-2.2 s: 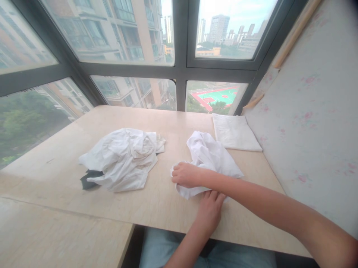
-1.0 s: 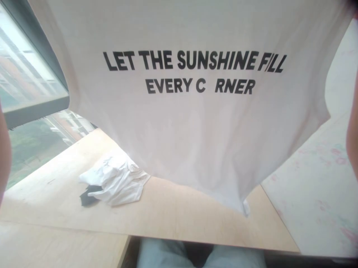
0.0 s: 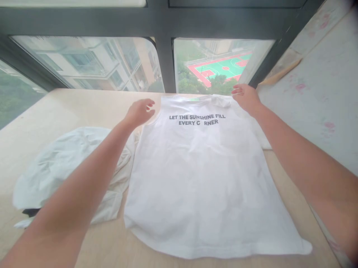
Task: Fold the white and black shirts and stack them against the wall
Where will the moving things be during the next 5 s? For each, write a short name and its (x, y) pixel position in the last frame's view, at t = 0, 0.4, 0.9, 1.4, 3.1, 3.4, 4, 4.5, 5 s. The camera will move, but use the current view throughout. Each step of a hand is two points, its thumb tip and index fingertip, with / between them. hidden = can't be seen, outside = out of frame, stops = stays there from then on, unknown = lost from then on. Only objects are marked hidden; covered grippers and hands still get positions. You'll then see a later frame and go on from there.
crumpled white shirt with black trim: (70, 171) (79, 174) (80, 165) stops
left hand: (153, 112)/(152, 106) (119, 200)/(125, 189) (111, 200)/(116, 188) (135, 227)/(139, 208) (110, 253)/(107, 252) (123, 251)/(120, 241) (89, 265)/(86, 260) outside (112, 227)/(117, 220)
right hand: (235, 98)/(234, 90) (257, 183)/(250, 173) (307, 239)/(296, 220) (299, 242)/(294, 232) unknown

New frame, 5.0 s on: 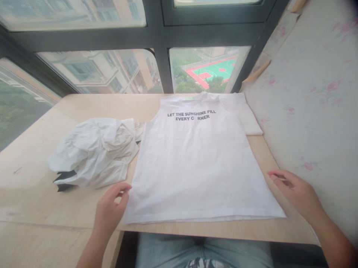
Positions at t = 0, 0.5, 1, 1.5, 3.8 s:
white sleeveless shirt with black lettering: (199, 158) (198, 158) (198, 155) (196, 159) (209, 163)
left hand: (126, 192)/(129, 189) (167, 142)/(165, 133) (165, 145)/(164, 135) unknown
right hand: (272, 178)/(269, 175) (210, 96)/(214, 92) (209, 94)/(209, 93) (172, 99)/(170, 95) (173, 102)/(173, 102)

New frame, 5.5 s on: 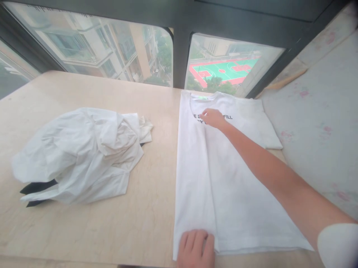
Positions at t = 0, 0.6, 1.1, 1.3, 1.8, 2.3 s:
white sleeveless shirt with black lettering: (224, 175) (223, 174) (225, 172) (225, 176) (226, 173) (214, 167)
left hand: (206, 243)/(213, 241) (218, 252)/(224, 250) outside/(225, 254) outside/(229, 262) (224, 258)/(226, 229) (205, 256)/(212, 230)
right hand: (201, 116)/(203, 117) (206, 128)/(203, 123) (197, 150)/(195, 141) (198, 149)/(196, 141) (246, 171)/(243, 159) (291, 244)/(287, 231)

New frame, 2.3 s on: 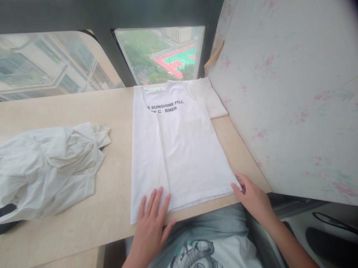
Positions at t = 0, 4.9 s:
right hand: (235, 184)/(235, 177) (171, 85)/(173, 86)

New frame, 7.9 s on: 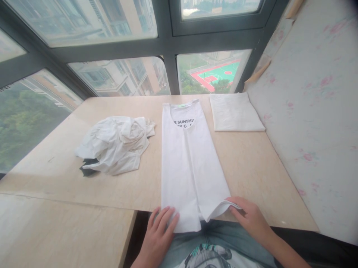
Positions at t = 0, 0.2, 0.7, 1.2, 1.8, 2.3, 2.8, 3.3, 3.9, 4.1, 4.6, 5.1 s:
white sleeveless shirt with black lettering: (189, 164) (190, 163) (190, 162) (190, 162) (199, 184) (194, 159) (191, 143) (190, 139) (189, 135) (189, 137) (189, 137) (211, 141)
left hand: (173, 226)/(180, 216) (176, 222)/(182, 208) (173, 216)/(182, 200) (164, 226)/(174, 218) unknown
right hand: (231, 206)/(225, 203) (228, 201)/(223, 199) (228, 200)/(223, 200) (232, 207)/(225, 205) (272, 252)/(263, 245) (224, 142)/(222, 140) (204, 113)/(203, 108) (203, 115)/(202, 107) (209, 153)/(208, 143) (218, 150)/(220, 142) (211, 146)/(209, 146) (282, 116)/(282, 125)

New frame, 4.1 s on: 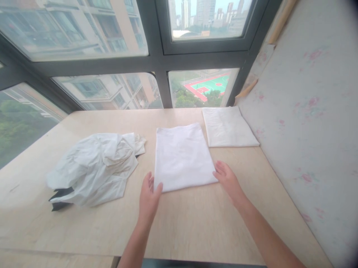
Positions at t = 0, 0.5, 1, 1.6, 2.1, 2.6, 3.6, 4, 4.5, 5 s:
white sleeveless shirt with black lettering: (182, 156) (182, 158) (206, 179) (254, 80) (229, 125) (231, 128) stops
left hand: (160, 181)/(151, 172) (165, 175)/(166, 177) (150, 161)/(157, 160) (215, 79)/(212, 83) (212, 138)/(210, 142) (208, 150)/(207, 144) (193, 193)/(197, 192) (166, 190)/(169, 186) (110, 164)/(96, 157) (104, 158)/(104, 157)
right hand: (214, 170)/(216, 161) (207, 168)/(204, 166) (284, 148)/(285, 157) (310, 73)/(312, 71) (256, 137)/(253, 139) (248, 151)/(248, 145) (229, 167)/(230, 158) (217, 184)/(215, 172) stops

